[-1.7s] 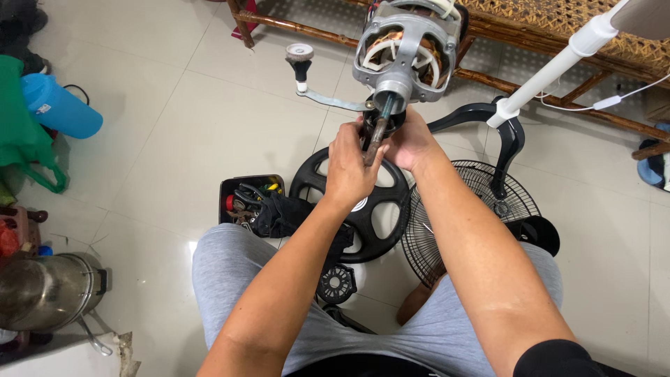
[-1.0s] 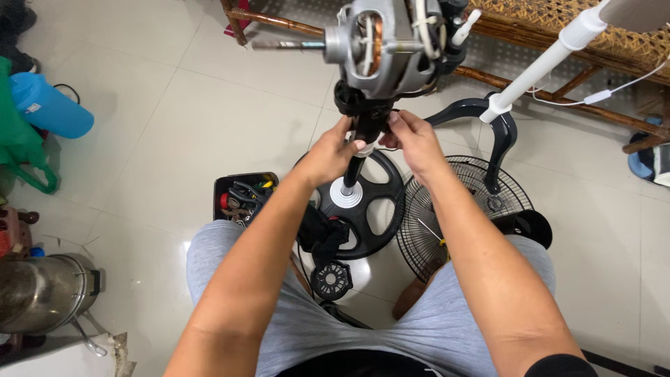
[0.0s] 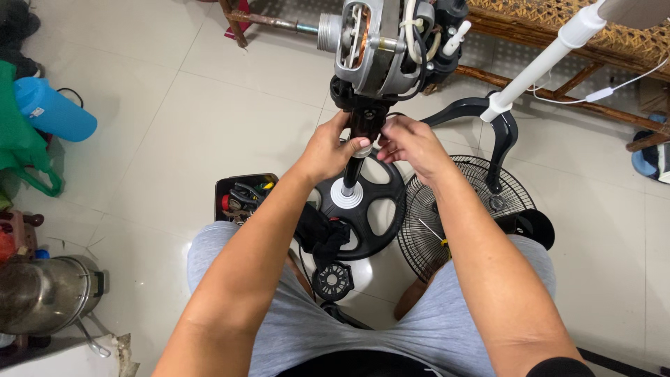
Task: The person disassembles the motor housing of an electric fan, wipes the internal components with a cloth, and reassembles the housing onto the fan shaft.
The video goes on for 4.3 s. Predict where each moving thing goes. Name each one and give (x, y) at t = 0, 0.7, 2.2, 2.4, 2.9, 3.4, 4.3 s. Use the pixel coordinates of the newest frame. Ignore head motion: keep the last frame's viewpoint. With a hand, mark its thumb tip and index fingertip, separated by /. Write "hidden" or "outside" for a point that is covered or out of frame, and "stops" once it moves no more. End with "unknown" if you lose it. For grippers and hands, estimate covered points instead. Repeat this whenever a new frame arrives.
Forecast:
grey metal fan motor assembly: (383, 47) (420, 39) (316, 35) (298, 33) (371, 61) (408, 76) (361, 55)
left hand: (368, 142)/(362, 112) (399, 108)/(386, 84) (366, 103)/(361, 72) (359, 109)/(354, 79) (369, 132)/(363, 98) (375, 136)/(371, 96) (360, 131)/(357, 108)
right hand: (386, 125)/(380, 134) (392, 106)/(387, 101) (368, 120)/(368, 113) (367, 121)/(367, 114) (377, 131)/(376, 123) (378, 136)/(377, 129) (378, 143)/(378, 127)

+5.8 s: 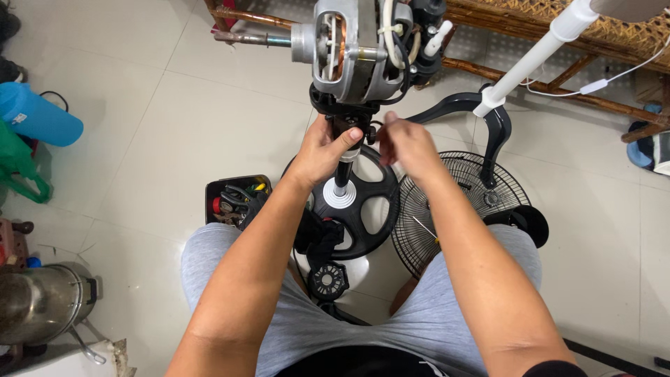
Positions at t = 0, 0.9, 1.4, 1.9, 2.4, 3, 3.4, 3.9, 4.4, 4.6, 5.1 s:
grey metal fan motor assembly: (361, 50) (361, 49) (364, 50) (367, 51) (374, 50) (372, 50) (379, 50) stops
left hand: (359, 131)/(354, 107) (360, 131)/(354, 107) (361, 131)/(355, 109) (363, 130)/(358, 108) (356, 145)/(350, 102) (358, 139)/(352, 119) stops
right hand: (386, 118)/(376, 141) (382, 122)/(376, 140) (388, 129)/(380, 138) (377, 132)/(373, 139) (376, 135)/(371, 135) (374, 131)/(373, 136) (378, 122)/(376, 148) (375, 133)/(373, 138) (377, 132)/(368, 138) (380, 129)/(363, 132) (377, 123)/(379, 146)

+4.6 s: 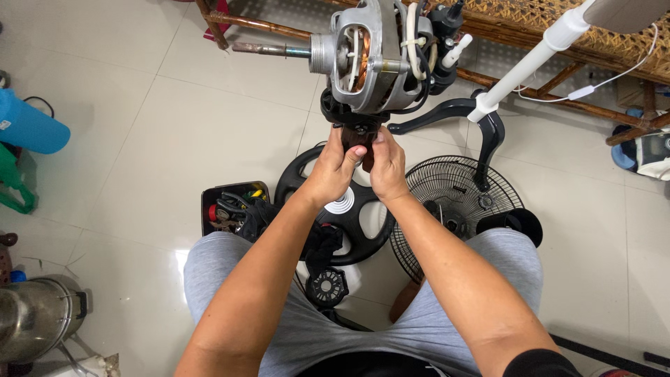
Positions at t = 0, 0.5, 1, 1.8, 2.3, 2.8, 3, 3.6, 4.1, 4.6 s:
grey metal fan motor assembly: (380, 57) (379, 55) (377, 53) (383, 57) (389, 58) (382, 63) (381, 60) (376, 53) (378, 46) (377, 41)
right hand: (381, 133)/(363, 135) (377, 126)/(380, 149) (377, 139)/(373, 143) (378, 128)/(376, 152) (380, 131)/(370, 129) (382, 131)/(365, 136) (381, 128)/(363, 139) (381, 128)/(365, 140) (381, 130)/(376, 137) (382, 124)/(376, 134)

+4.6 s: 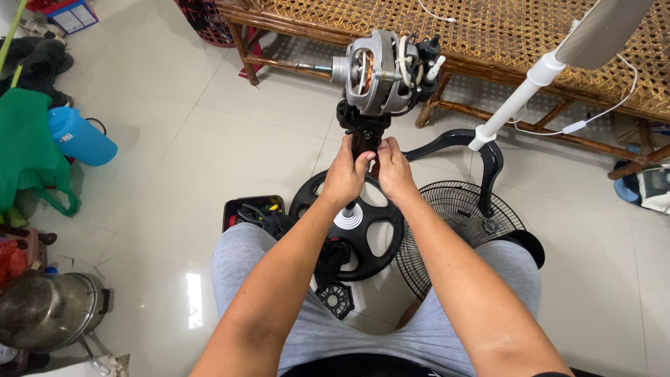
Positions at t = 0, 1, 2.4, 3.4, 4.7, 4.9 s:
grey metal fan motor assembly: (381, 73) (385, 79) (389, 76) (388, 84) (397, 77) (400, 81)
left hand: (371, 150)/(358, 133) (371, 162)/(359, 140) (372, 177)/(353, 145) (373, 178)/(364, 145) (361, 81)/(365, 76) (350, 86)/(352, 82)
right hand: (384, 141)/(379, 151) (347, 128)/(392, 100) (346, 145)/(366, 119) (352, 152)/(355, 141) (351, 157)/(357, 136) (389, 155)/(404, 98)

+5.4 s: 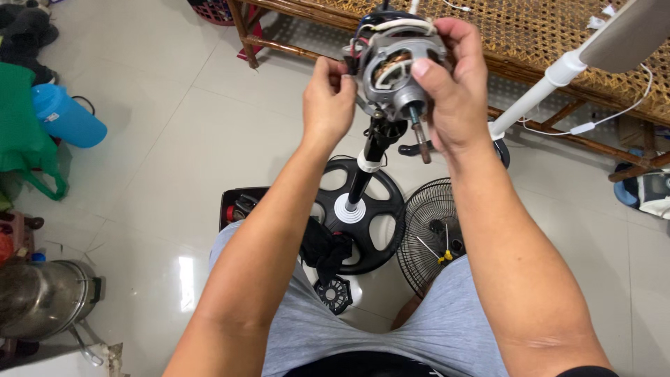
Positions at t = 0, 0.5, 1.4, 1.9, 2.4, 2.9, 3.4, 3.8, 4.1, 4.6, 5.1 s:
grey metal fan motor assembly: (400, 65) (403, 69) (399, 73) (408, 70) (410, 70) (410, 69) (402, 62) (407, 67) (409, 69) (410, 75) (432, 66)
left hand: (349, 76)/(344, 72) (365, 80)/(365, 40) (356, 88)/(359, 70) (378, 76)/(392, 65) (379, 79)/(394, 65) (383, 71)/(394, 64) (317, 67)/(322, 82) (377, 136)/(380, 108) (380, 138)/(385, 103) (373, 123)/(372, 115) (322, 142)/(320, 137)
right hand: (419, 65)/(435, 22) (418, 52)/(441, 26) (428, 55)/(399, 20) (426, 60)/(446, 8) (421, 69)/outside (425, 67)/outside (428, 55)/(417, 9) (453, 73)/(447, 42) (449, 85)/(445, 59) (449, 88)/(443, 66) (436, 124)/(427, 131)

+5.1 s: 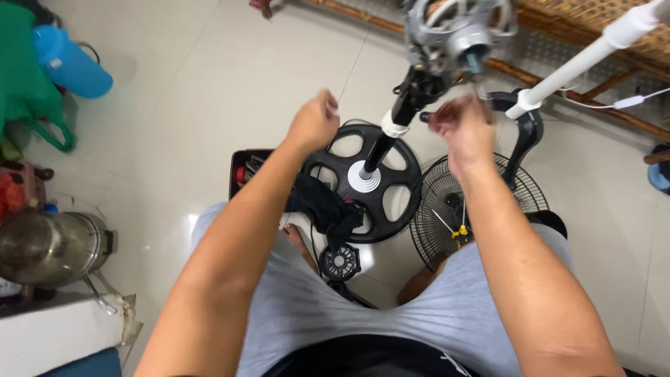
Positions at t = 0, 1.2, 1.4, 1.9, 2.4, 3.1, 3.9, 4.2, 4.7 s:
small green cloth: hidden hidden (354, 138) (413, 160) (425, 142) (439, 139) (468, 107) (499, 72) (477, 93)
left hand: (335, 113)/(333, 108) (337, 185)/(332, 181) (342, 149)/(350, 139) (426, 164)/(421, 131) (431, 164)/(416, 138) (441, 176)/(435, 135) (432, 37)/outside stops
right hand: (460, 96)/(450, 104) (358, 196)/(357, 185) (357, 169)/(365, 142) (427, 181)/(433, 166) (442, 149)/(450, 138) (445, 143)/(449, 129) (453, 110)/(455, 87) (494, 89)/(499, 68) (472, 97)/(480, 88)

